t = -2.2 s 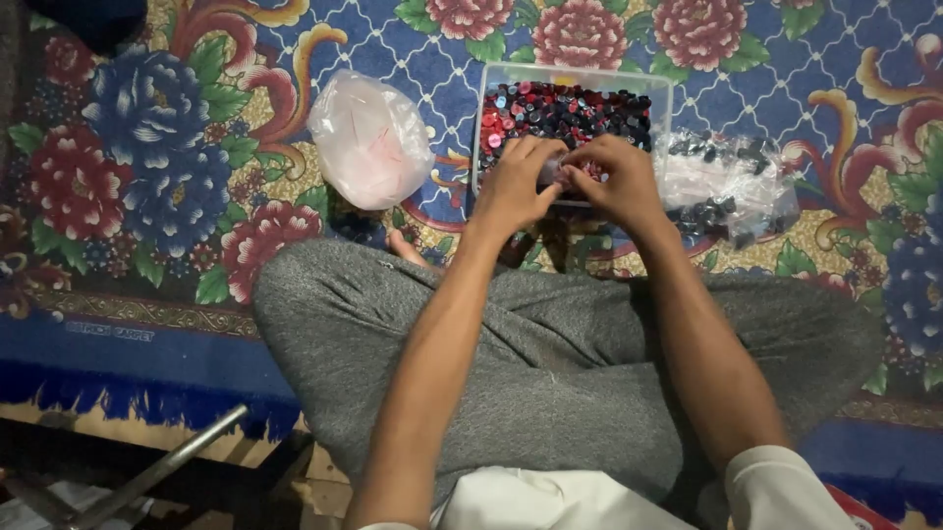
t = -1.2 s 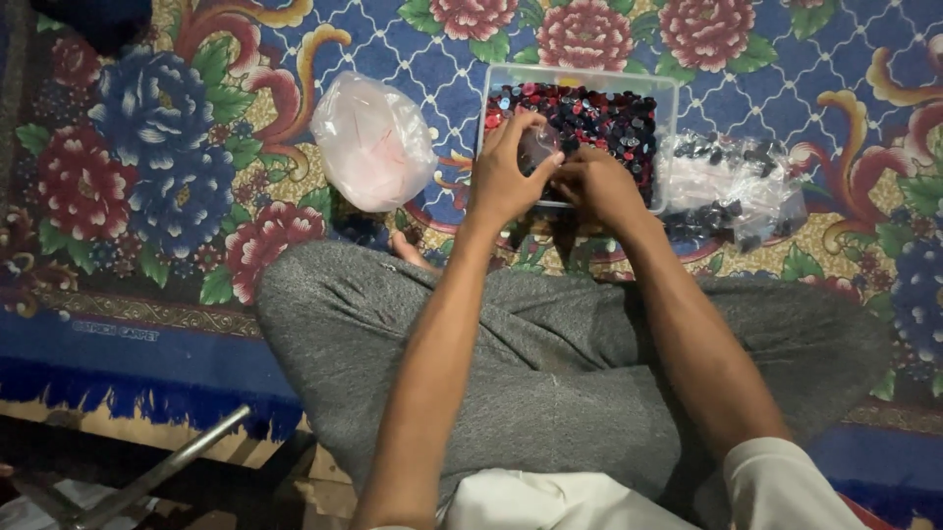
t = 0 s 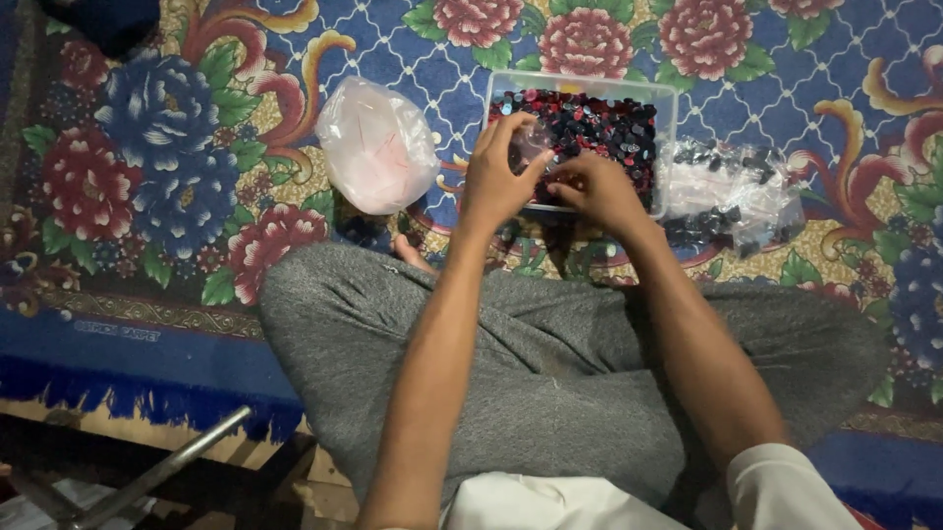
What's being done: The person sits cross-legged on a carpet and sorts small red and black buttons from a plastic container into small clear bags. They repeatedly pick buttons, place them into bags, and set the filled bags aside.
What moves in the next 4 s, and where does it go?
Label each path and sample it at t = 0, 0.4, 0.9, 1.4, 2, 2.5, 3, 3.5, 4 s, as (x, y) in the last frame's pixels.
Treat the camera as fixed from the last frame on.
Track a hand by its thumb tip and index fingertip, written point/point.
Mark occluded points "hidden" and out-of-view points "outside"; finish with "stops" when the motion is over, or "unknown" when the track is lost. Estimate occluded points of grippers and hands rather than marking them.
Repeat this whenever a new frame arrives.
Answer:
small clear bag of buttons: (532, 144) (532, 146) (539, 156) (556, 170) (546, 153) (547, 155) (565, 175) (582, 166) (772, 162)
left hand: (552, 160)/(534, 121) (550, 160)/(533, 124) (558, 171)/(545, 134) (565, 189)/(570, 148) (565, 167)/(556, 129) (563, 173)/(555, 133) (570, 195)/(579, 150) (584, 196)/(592, 142) (473, 131)/(478, 122)
right hand: (553, 191)/(549, 180) (552, 194)/(549, 184) (558, 194)/(554, 183) (570, 174)/(570, 165) (574, 200)/(568, 189) (577, 190)/(580, 181) (579, 182)/(581, 173) (587, 179)/(589, 168) (807, 163)/(781, 166)

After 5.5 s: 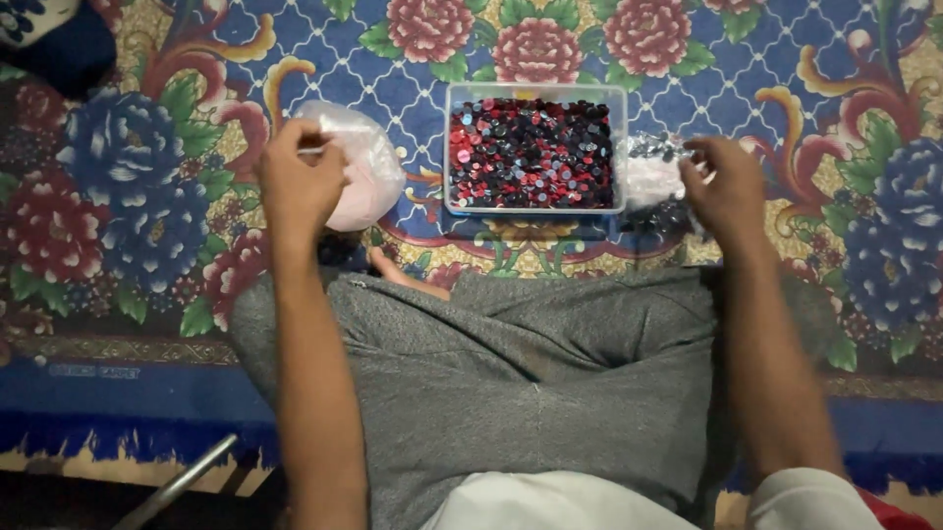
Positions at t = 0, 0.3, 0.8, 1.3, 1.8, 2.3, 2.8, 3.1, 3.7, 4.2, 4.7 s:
small clear zip bag with red strip: (339, 140) (465, 116) (540, 157) (551, 166) (564, 178) (549, 193) (556, 201) (561, 206) (565, 205) (557, 202) (534, 177)
left hand: (334, 151)/(334, 140) (486, 141)/(478, 138) (549, 177)/(540, 170) (554, 191)/(545, 189) (547, 194)/(548, 188) (548, 218)/(554, 173) (556, 220)/(566, 186) (558, 226)/(574, 191) (567, 228)/(579, 188) (560, 215)/(572, 178) (538, 194)/(539, 158)
right hand: (684, 161)/(686, 146) (560, 184)/(557, 169) (548, 179)/(548, 172) (569, 179)/(564, 178) (548, 193)/(545, 189) (553, 198)/(553, 196) (553, 205)/(551, 200) (564, 211)/(563, 205) (564, 214)/(559, 205) (559, 198)/(554, 193) (588, 166)/(585, 144)

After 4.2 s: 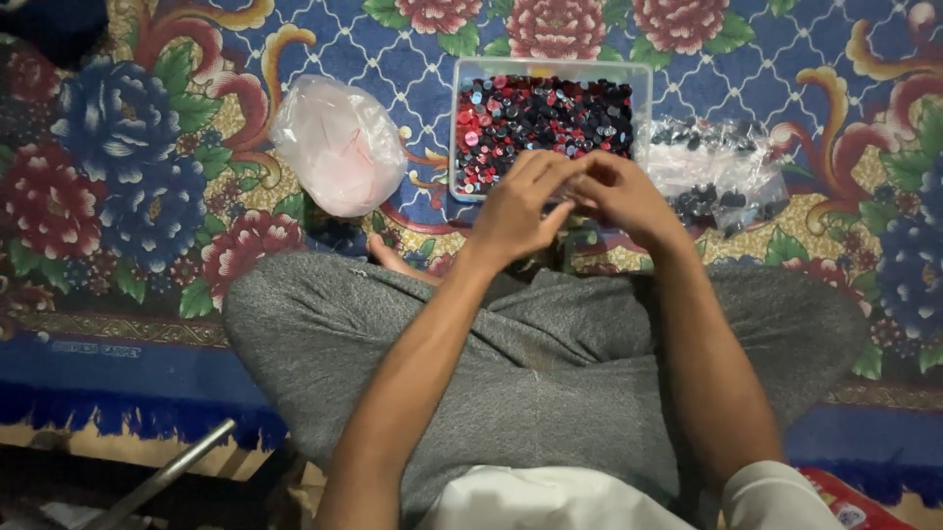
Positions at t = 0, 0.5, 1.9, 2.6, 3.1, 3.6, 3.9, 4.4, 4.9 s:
small clear zip bag with red strip: (569, 191) (545, 163) (548, 167) (550, 165) (548, 166) (549, 167) (548, 170) stops
left hand: (572, 205)/(587, 166) (549, 182)/(552, 142) (553, 186)/(556, 147) (562, 190)/(559, 142) (560, 187)/(558, 145) (559, 187)/(557, 146) (559, 188)/(556, 148) stops
right hand: (572, 187)/(566, 182) (605, 150)/(603, 126) (592, 158)/(596, 144) (588, 156)/(585, 151) (595, 165)/(591, 140) (589, 166)/(587, 152) (589, 171)/(583, 160) (594, 171)/(591, 153) (561, 176)/(560, 166)

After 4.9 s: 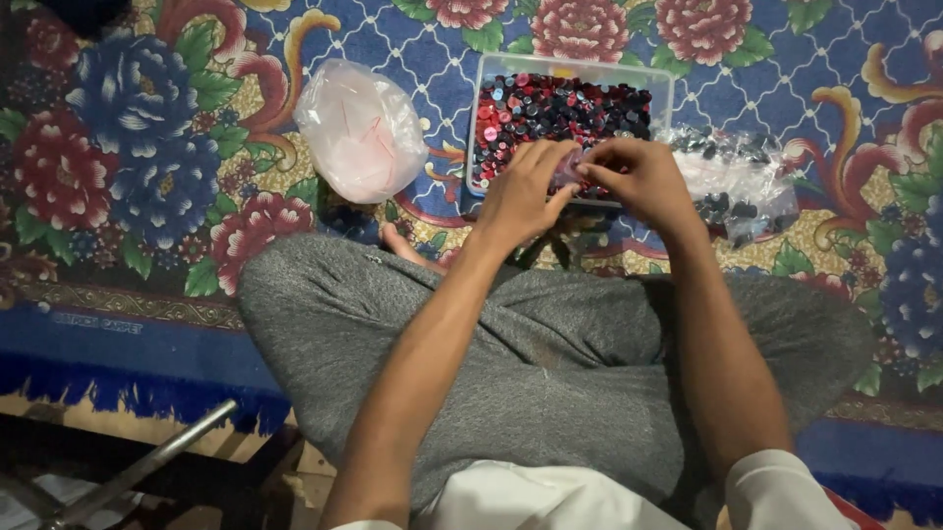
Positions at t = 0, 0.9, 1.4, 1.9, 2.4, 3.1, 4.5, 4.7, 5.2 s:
right hand: (580, 171)/(580, 162) (595, 177)/(597, 166) (611, 165)/(611, 159) (587, 170)/(586, 160) (607, 166)/(608, 161) (603, 165)/(598, 157) (604, 159)/(602, 151) (605, 153)/(604, 145) (583, 168)/(581, 165)

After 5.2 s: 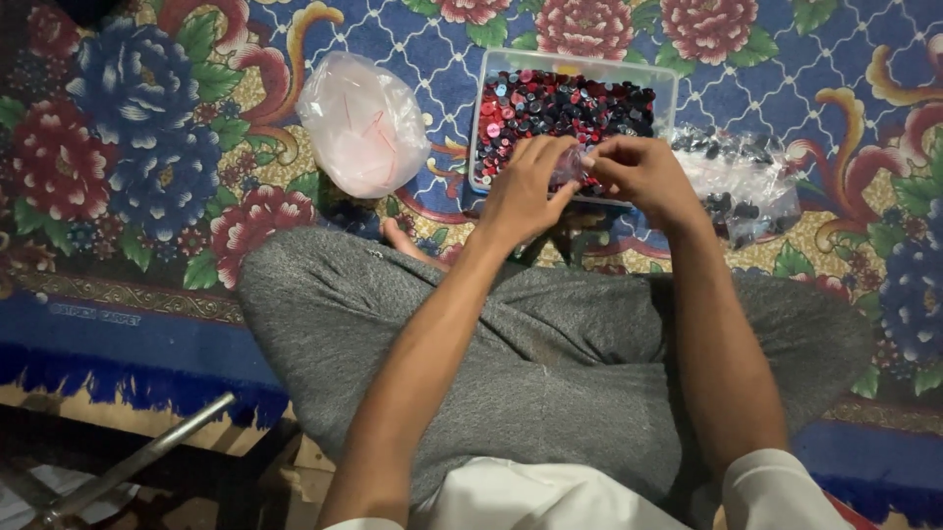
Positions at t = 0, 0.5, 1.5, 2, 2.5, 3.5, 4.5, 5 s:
right hand: (587, 165)/(585, 162) (623, 153)/(613, 136) (586, 168)/(586, 160) (614, 163)/(598, 142) (601, 160)/(597, 152) (609, 135)/(606, 133) (604, 154)/(606, 148) (577, 174)/(573, 164)

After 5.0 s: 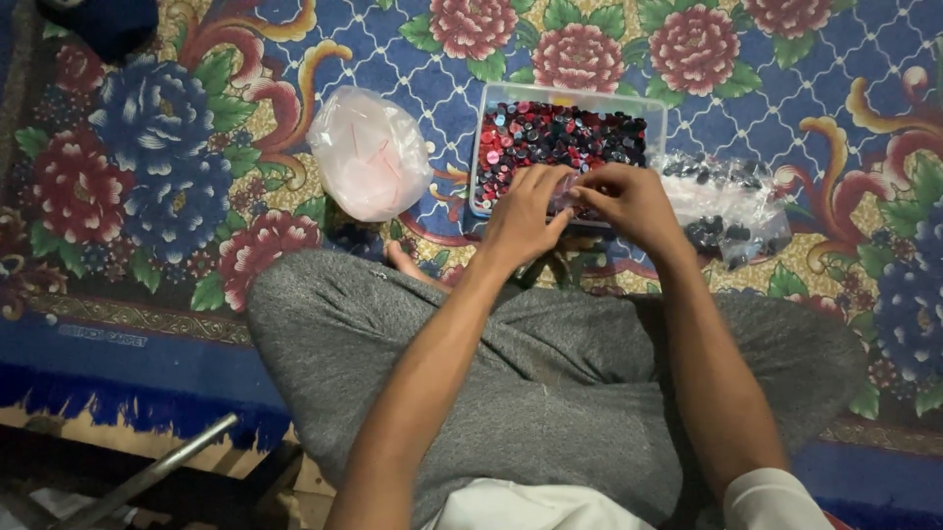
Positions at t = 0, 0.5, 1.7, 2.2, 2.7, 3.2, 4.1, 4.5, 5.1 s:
right hand: (571, 198)/(567, 189) (596, 197)/(587, 176) (586, 202)/(587, 188) (584, 193)/(586, 181) (584, 187)/(578, 179) (596, 202)/(591, 192) (582, 190)/(581, 178) (589, 179)/(588, 175) (598, 200)/(595, 194)

